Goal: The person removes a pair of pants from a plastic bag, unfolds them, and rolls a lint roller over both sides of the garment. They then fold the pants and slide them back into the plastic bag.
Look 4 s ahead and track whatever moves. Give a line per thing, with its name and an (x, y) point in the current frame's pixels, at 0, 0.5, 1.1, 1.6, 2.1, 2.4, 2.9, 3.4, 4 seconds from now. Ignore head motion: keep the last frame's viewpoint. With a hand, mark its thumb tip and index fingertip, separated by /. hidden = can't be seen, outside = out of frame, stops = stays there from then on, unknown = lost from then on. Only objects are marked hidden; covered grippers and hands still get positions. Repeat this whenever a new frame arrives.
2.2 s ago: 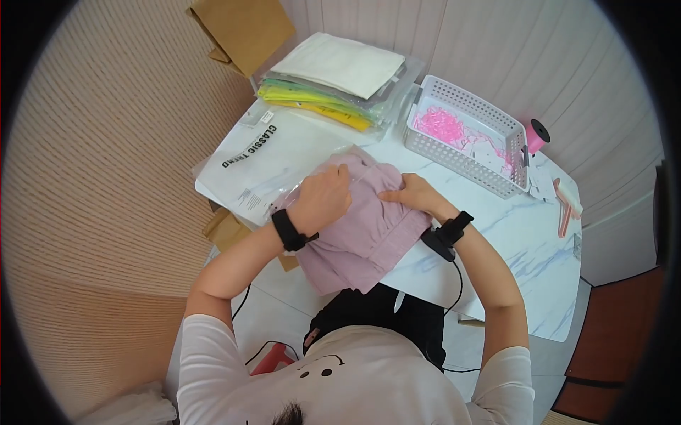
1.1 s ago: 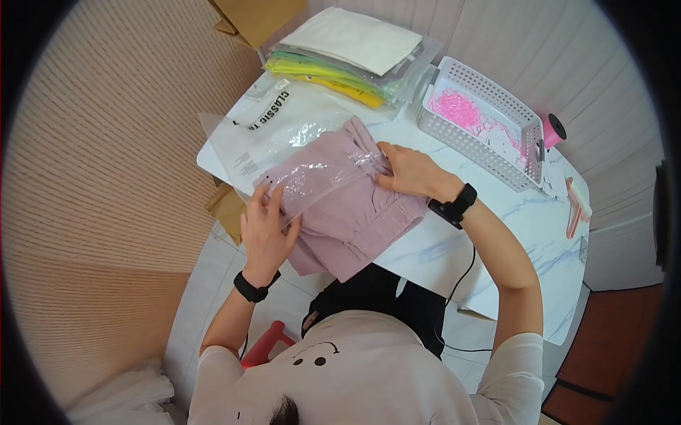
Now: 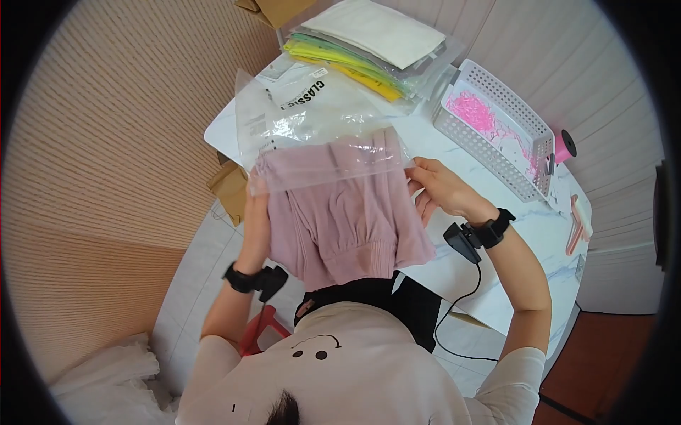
folded pink pants: (340, 205) (358, 183) (352, 186) (348, 187) (349, 188) (350, 191) (351, 188) (352, 189) (360, 188)
clear plastic bag printed CLASSIC TREND: (317, 130) (350, 116) (343, 114) (322, 121) (323, 116) stops
left hand: (263, 180)/(267, 165) (292, 159)/(290, 152) (286, 165)/(290, 136) (279, 187)/(280, 160) (332, 201)/(332, 188) (345, 190)/(341, 157) unknown
right hand: (410, 171)/(404, 182) (430, 159)/(430, 168) (348, 198)/(342, 174) (307, 214)/(289, 185) (370, 158)/(366, 134) (384, 141)/(380, 127) (383, 135)/(382, 125) (385, 132)/(387, 125) (402, 144)/(411, 136)

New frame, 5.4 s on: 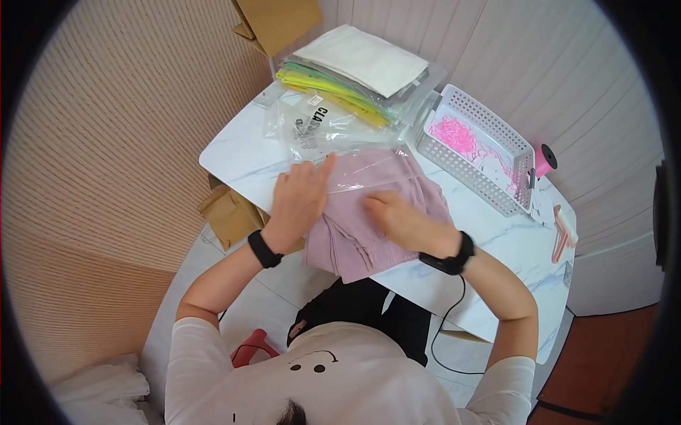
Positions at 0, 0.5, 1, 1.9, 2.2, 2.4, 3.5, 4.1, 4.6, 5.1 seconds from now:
folded pink pants: (372, 211) (362, 216) (356, 169) (339, 169) (362, 189) (369, 201) (372, 201) (377, 213) (408, 188) (393, 228)
clear plastic bag printed CLASSIC TREND: (340, 145) (326, 136) (304, 135) (333, 117) (356, 131) (368, 137) (365, 133) (358, 137) (390, 107) (381, 160)
left hand: (322, 187)/(329, 153) (320, 188)/(332, 162) (331, 219)/(349, 185) (381, 197)/(403, 184) (319, 168)/(331, 143) (326, 168)/(329, 135) (321, 163)/(319, 133) (319, 182)/(330, 184) (329, 121)/(336, 135) (323, 214)/(321, 174)
right hand: (378, 217)/(367, 206) (335, 175)/(340, 162) (342, 131)/(354, 120) (332, 135)/(334, 117) (350, 164)/(347, 136) (356, 174)/(350, 146) (417, 177)/(428, 172) (423, 198)/(407, 201) (476, 162)/(455, 149) (451, 218)/(443, 216)

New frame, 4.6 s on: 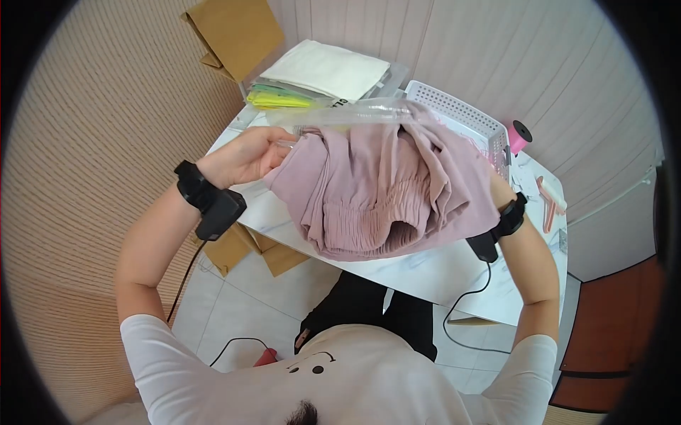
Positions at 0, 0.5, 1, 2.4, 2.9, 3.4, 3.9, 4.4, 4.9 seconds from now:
folded pink pants: (378, 184) (376, 226) (348, 265) (292, 316) (272, 288) (212, 245) (373, 191) (337, 139) (351, 209)
clear plastic bag printed CLASSIC TREND: (349, 113) (354, 164) (316, 200) (287, 305) (266, 286) (208, 192) (342, 140) (330, 97) (379, 221)
left hand: (297, 135)/(304, 147) (307, 223)/(299, 186) (286, 267)/(281, 240) (238, 331)/(241, 318) (193, 303)/(198, 273) (64, 180)/(76, 107) (101, 88)/(190, 43) outside (425, 314)/(443, 268)
right hand: (438, 148)/(416, 140) (431, 208)/(424, 207) (396, 245)/(383, 247) (340, 294)/(351, 307) (333, 249)/(344, 265) (340, 87)/(342, 109) (538, 5)/(521, 15) outside (490, 178)/(484, 187)

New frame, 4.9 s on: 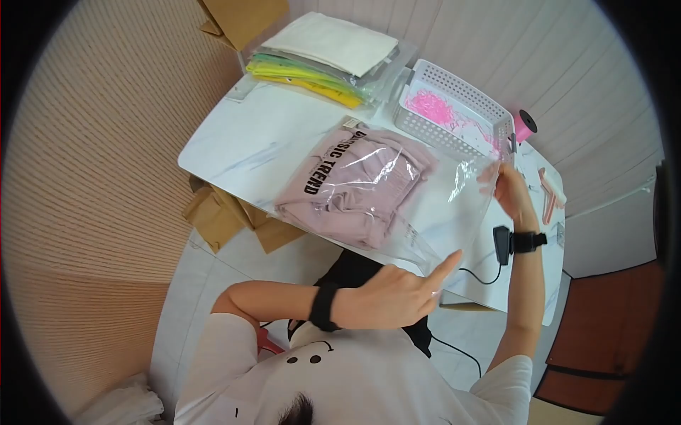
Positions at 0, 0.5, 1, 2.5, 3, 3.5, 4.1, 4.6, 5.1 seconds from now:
folded pink pants: (356, 183) (374, 189) (368, 193) (376, 198) (374, 196) (376, 193) (363, 190) (368, 195) (383, 214)
clear plastic bag printed CLASSIC TREND: (385, 197) (400, 206) (394, 210) (398, 205) (395, 203) (396, 201) (380, 203) (388, 205) (398, 230)
left hand: (433, 297)/(454, 249) (319, 162)/(312, 145) (316, 171)/(309, 162) (350, 241)/(360, 195) (352, 251)/(366, 205) (341, 255)/(355, 217) (290, 215)/(283, 199) (343, 264)/(349, 250) (336, 256)/(342, 250)
right hand: (499, 163)/(492, 171) (460, 243)/(460, 249) (431, 200)/(418, 207) (420, 209)/(409, 195) (385, 201)/(376, 180) (385, 176)/(386, 151) (372, 243)/(364, 210) (404, 223)/(385, 206) (400, 266)/(388, 253)

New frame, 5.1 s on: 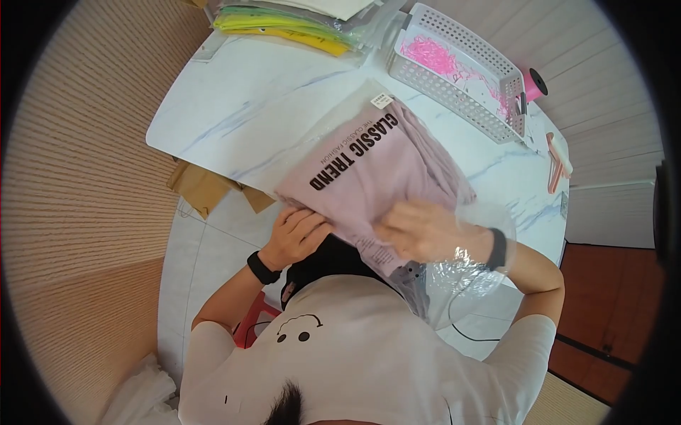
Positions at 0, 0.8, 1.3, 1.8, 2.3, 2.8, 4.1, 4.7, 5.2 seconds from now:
folded pink pants: (378, 183) (386, 187) (389, 185) (389, 190) (385, 194) (374, 154) (345, 142) (342, 151) (357, 142)
clear plastic bag printed CLASSIC TREND: (396, 202) (402, 204) (405, 198) (404, 205) (401, 211) (387, 181) (355, 172) (363, 178) (370, 167)
left hand: (324, 230)/(331, 225) (359, 228)/(358, 212) (362, 227)/(363, 213) (293, 183)/(281, 154) (350, 272)/(366, 250) (321, 194)/(344, 183) (342, 290)/(338, 260) (343, 176)/(335, 134) (322, 166)/(330, 142)
right hand: (398, 245)/(384, 231) (416, 167)/(418, 144) (401, 151)/(399, 123) (420, 204)/(420, 168) (443, 239)/(445, 198) (421, 199)/(421, 161) (356, 223)/(329, 195) (371, 168)/(351, 142) (352, 214)/(345, 192)

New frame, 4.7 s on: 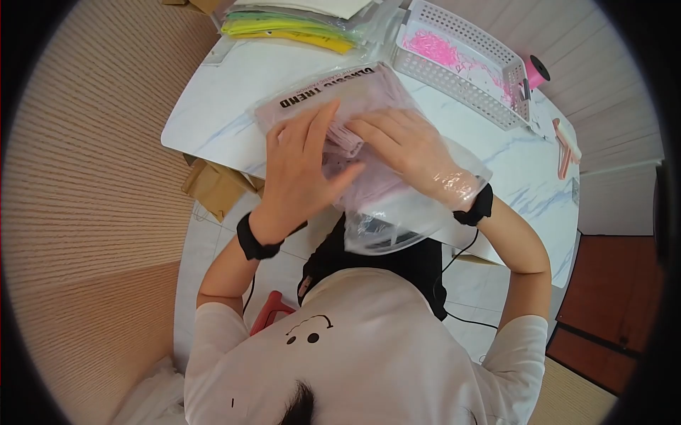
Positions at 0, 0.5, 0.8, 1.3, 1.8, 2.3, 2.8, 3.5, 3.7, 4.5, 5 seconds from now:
folded pink pants: (349, 133) (364, 127) (372, 128) (360, 137) (357, 141) (356, 140) (351, 139) (352, 148) stops
clear plastic bag printed CLASSIC TREND: (370, 157) (378, 152) (381, 150) (371, 159) (369, 169) (370, 166) (370, 165) (365, 169) (364, 170) (368, 172) (372, 172)
left hand: (351, 157)/(341, 116) (331, 151)/(338, 127) (338, 160)/(345, 137) (332, 166)/(335, 144) (335, 204)/(359, 175) (341, 206)/(360, 181) (355, 223)/(369, 189) (345, 238)/(354, 199) (331, 276)/(336, 243) (345, 187)/(329, 126) (300, 114)/(262, 92)
right hand: (378, 149)/(357, 124) (364, 199)/(356, 178) (351, 201)/(335, 177) (350, 218)/(331, 205) (385, 241)/(364, 220) (416, 203)/(417, 185) (423, 182)/(421, 152) (420, 196)/(425, 158) (447, 226)/(444, 201) (431, 174)/(432, 152) (416, 147)/(413, 132)

